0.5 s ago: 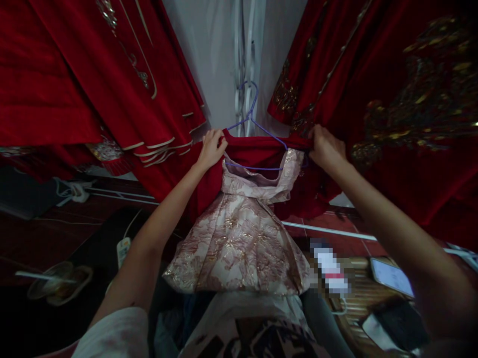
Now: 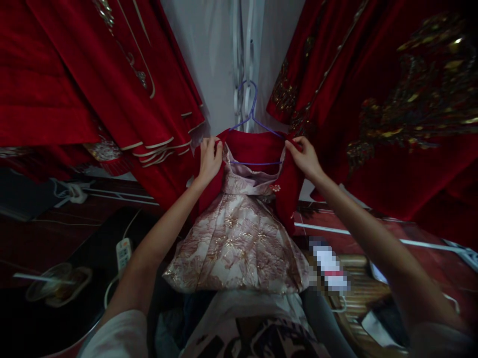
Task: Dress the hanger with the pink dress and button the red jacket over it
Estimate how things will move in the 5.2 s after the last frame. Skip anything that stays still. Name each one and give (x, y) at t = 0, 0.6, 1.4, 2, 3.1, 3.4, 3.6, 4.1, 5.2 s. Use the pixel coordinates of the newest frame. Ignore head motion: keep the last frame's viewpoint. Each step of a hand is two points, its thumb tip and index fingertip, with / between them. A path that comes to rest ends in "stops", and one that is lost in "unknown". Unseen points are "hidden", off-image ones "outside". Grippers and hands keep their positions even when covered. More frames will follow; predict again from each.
small red jacket with flower buttons: (250, 152) (242, 164) (242, 163) (242, 163) stops
left hand: (224, 143)/(224, 144) (240, 169)/(238, 162) (243, 172)/(243, 170) (243, 173)/(245, 173) (241, 189)/(240, 185) (245, 192)/(243, 183) (241, 194)/(240, 191) (217, 182)/(221, 186) (222, 179)/(219, 173)
right hand: (284, 141)/(288, 145) (249, 164)/(246, 159) (246, 167)/(244, 162) (245, 169)/(243, 162) (254, 188)/(254, 179) (252, 187)/(252, 179) (253, 186)/(253, 179) (225, 191)/(230, 183) (225, 175)/(223, 172)

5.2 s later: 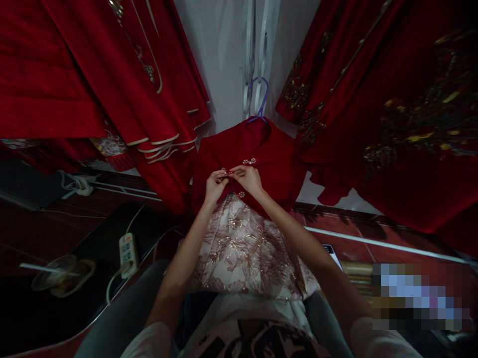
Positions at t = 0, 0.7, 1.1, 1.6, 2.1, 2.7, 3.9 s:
left hand: (228, 179)/(225, 172) (229, 177)/(227, 175) (229, 177)/(227, 174) (220, 199)/(219, 200) (241, 208)/(238, 204) (239, 204)/(232, 200) (238, 205)/(234, 196)
right hand: (231, 175)/(230, 172) (233, 174)/(231, 172) (234, 174)/(232, 171) (249, 199)/(251, 194) (252, 202)/(255, 199) (252, 202)/(256, 198) (239, 204)/(237, 200)

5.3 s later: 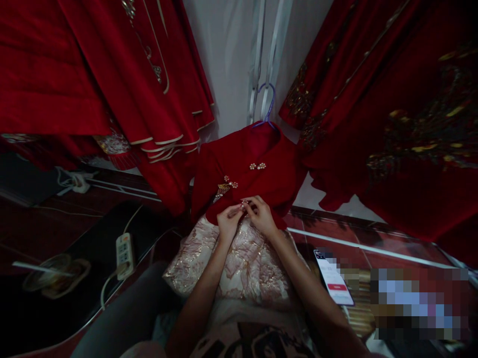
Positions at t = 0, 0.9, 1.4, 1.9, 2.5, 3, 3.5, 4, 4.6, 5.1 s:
pink brocade dress: (240, 254) (240, 254) (240, 254) (240, 254) (240, 254) (240, 254) (240, 254) (240, 254) (240, 254) (246, 232)
small red jacket with flower buttons: (249, 174) (253, 175) (255, 174) (261, 173) (271, 178) (287, 182) (275, 179) (277, 151) (275, 162) (274, 181)
left hand: (243, 210)/(241, 205) (241, 209)/(239, 207) (231, 199)/(233, 199) (239, 183)/(237, 182) (266, 170)/(263, 166) (264, 166)/(266, 167) (260, 159)/(260, 152) (211, 140)/(212, 132) (211, 159)/(209, 159) (222, 147)/(225, 143)
right hand: (246, 204)/(241, 200) (251, 210)/(247, 201) (253, 215)/(249, 212) (259, 214)/(254, 213) (273, 223)/(267, 222) (269, 171)/(269, 168) (259, 143)/(271, 139) (287, 151)/(296, 142) (297, 139)/(300, 156) (305, 153)/(302, 158)

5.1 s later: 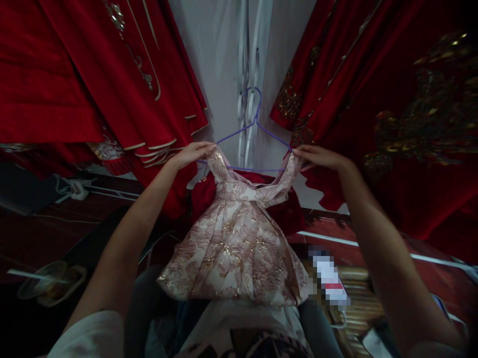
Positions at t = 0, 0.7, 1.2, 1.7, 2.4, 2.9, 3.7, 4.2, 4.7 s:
small red jacket with flower buttons: (254, 180) (254, 180) (254, 180) (254, 180) (254, 180) (254, 180) (206, 195) (204, 186) (226, 175)
left hand: (212, 149)/(216, 146) (214, 178)/(214, 182) (253, 179)/(252, 182) (252, 177)/(253, 181) (203, 156)/(206, 157) (192, 161)/(197, 164) (210, 192)/(213, 178) (207, 153)/(206, 155) (232, 145)/(229, 145)
right hand: (293, 154)/(291, 158) (297, 183)/(296, 188) (309, 156)/(303, 157) (319, 157)/(313, 158) (296, 141)/(292, 144) (296, 141)/(293, 143) (291, 143)/(289, 147) (293, 142)/(292, 147) (293, 135)/(296, 146)

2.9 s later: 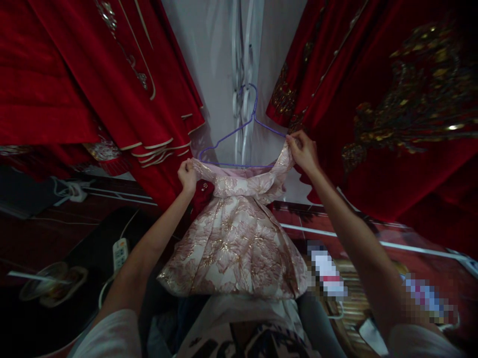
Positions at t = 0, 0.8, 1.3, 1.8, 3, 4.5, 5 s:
pink brocade dress: (237, 231) (236, 230) (236, 228) (234, 231) (230, 229) (234, 230) (230, 238)
small red jacket with flower buttons: (202, 195) (202, 192) (199, 183) (219, 169) (233, 155) (248, 157) (241, 165)
left hand: (189, 160)/(194, 162) (208, 190)/(210, 176) (203, 151)/(203, 153) (227, 142)/(224, 142) (215, 142)/(215, 143) (217, 149)/(217, 151) (235, 155)/(235, 159)
right hand: (289, 137)/(287, 139) (285, 139)/(284, 143) (287, 138)/(287, 144) (286, 131)/(290, 142) (246, 145)/(253, 143) (295, 137)/(301, 142) (251, 149)/(255, 150)

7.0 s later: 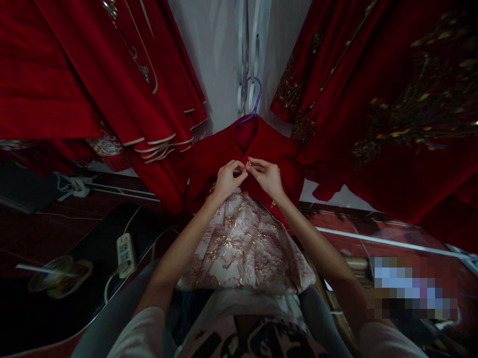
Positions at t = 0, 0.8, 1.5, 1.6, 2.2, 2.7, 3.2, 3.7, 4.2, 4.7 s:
left hand: (246, 171)/(248, 171) (245, 173)/(246, 173) (228, 181)/(228, 184) (224, 180)/(226, 185) (227, 185)/(219, 178) (222, 180)/(220, 174) (219, 178)/(217, 173) (220, 181)/(218, 175) (217, 182)/(216, 176) (217, 191)/(215, 189)
right hand: (247, 167)/(246, 158) (249, 185)/(257, 174) (241, 189)/(245, 185) (231, 191)/(237, 183) (233, 187)/(232, 178) (226, 178)/(224, 172) (225, 173)/(223, 167) (224, 177)/(220, 174) (233, 177)/(225, 178) (233, 202)/(235, 194)

